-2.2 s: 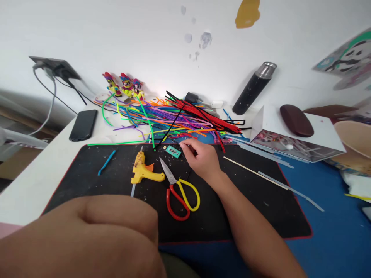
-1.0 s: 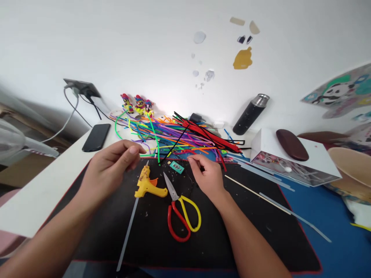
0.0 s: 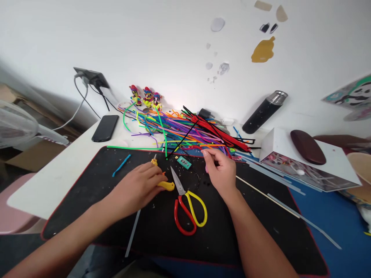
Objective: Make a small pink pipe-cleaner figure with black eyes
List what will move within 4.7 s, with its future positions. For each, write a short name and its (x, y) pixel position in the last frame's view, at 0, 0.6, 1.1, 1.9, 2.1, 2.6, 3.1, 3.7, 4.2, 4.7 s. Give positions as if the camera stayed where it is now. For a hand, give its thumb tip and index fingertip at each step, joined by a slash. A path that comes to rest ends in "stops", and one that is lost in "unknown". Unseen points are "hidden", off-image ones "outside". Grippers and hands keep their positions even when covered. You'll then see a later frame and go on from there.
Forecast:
yellow hot glue gun: (155, 175) (154, 172) (142, 165) (143, 171) stops
scissors with red and yellow handles: (183, 196) (183, 196) (183, 196) (178, 187) (178, 187) (177, 192) stops
left hand: (164, 185)/(168, 182) (166, 187)/(171, 185) (157, 177)/(161, 175) (175, 204)/(178, 200) (177, 211)/(176, 211) (199, 183)/(203, 184) unknown

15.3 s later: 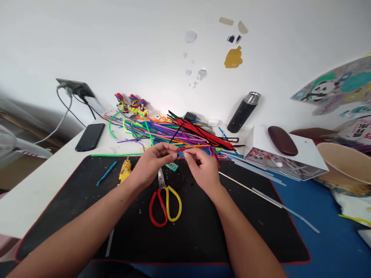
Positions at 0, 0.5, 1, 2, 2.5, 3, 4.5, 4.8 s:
right hand: (185, 154)/(182, 155) (181, 158)/(178, 157) (181, 158)/(178, 158) (184, 155)/(180, 155) (182, 157)/(178, 153) (181, 157)/(177, 153) (177, 160)/(176, 159) (177, 160)/(174, 158)

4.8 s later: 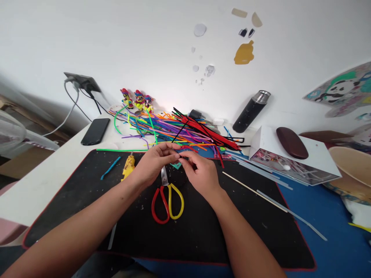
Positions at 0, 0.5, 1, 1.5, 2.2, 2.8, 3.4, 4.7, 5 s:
left hand: (183, 155)/(180, 148) (181, 153)/(178, 148) (183, 156)/(181, 150) (194, 178)/(196, 171) (201, 187)/(206, 185) (193, 180)/(198, 182) (194, 183)/(199, 182) (174, 161)/(179, 156) (172, 157)/(180, 157)
right hand: (181, 158)/(178, 156) (181, 158)/(179, 158) (179, 160)/(177, 158) (198, 145)/(195, 148) (194, 148)/(191, 151) (193, 148)/(190, 152) (191, 150)/(189, 152) (203, 183)/(201, 186) (202, 192)/(200, 189)

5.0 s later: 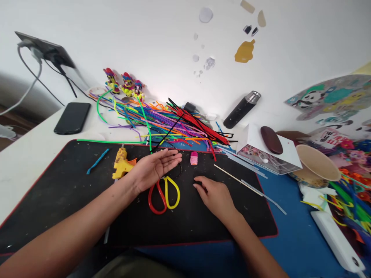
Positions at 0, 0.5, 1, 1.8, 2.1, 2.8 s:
tiny black pipe-cleaner piece: (195, 182) (195, 179) (162, 181) (147, 172) (143, 173) (141, 177)
left hand: (168, 151)/(177, 151) (169, 152)/(180, 155) (165, 147)/(185, 155) (156, 142)/(178, 146) (156, 143)/(175, 146) (153, 146)/(176, 149)
right hand: (196, 183)/(193, 180) (197, 179)/(194, 181) (172, 179)/(170, 182) (170, 172)/(164, 172) (177, 170)/(174, 170) (177, 170)/(175, 170)

